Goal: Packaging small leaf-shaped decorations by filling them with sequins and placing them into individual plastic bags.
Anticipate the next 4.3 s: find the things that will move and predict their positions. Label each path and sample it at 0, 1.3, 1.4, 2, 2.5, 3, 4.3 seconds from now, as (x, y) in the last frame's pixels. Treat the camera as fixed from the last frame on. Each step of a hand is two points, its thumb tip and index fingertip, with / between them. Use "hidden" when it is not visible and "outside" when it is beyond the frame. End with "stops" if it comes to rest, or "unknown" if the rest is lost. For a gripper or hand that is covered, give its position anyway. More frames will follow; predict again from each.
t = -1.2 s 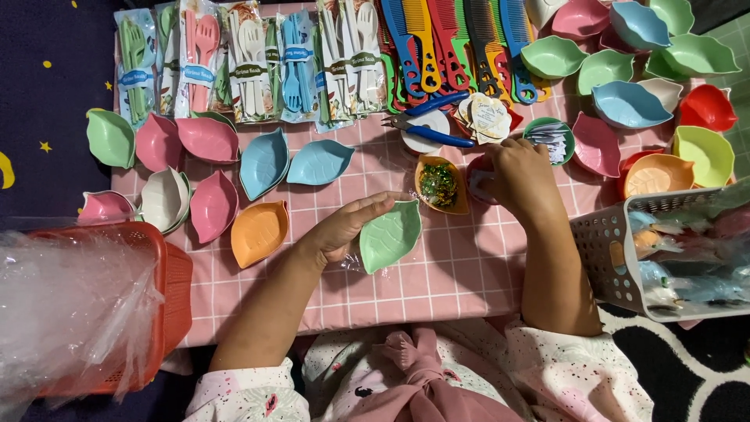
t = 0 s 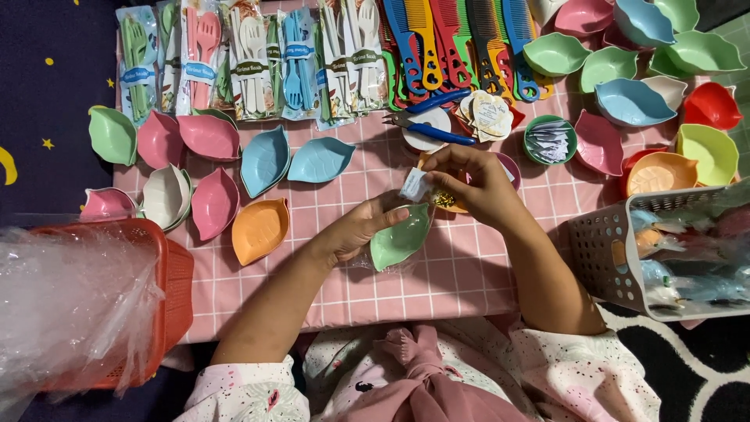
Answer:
green leaf-shaped dish in clear plastic bag: (400, 237) (395, 212) (397, 211) (377, 199) (397, 219) (405, 209) (407, 217)
small white paper card: (415, 184) (394, 214) (396, 213) (373, 203) (386, 220) (393, 213) (395, 223)
left hand: (410, 207)/(420, 195) (375, 178)/(395, 168) (373, 181)/(392, 165) (352, 170)/(372, 157) (387, 186)/(405, 184) (389, 183)/(392, 176) (391, 190)/(404, 179)
right hand: (424, 178)/(421, 171) (409, 176)/(410, 174) (407, 174)/(414, 172) (400, 131)/(391, 125) (398, 165)/(386, 160) (400, 162)/(386, 172) (406, 180)/(392, 177)

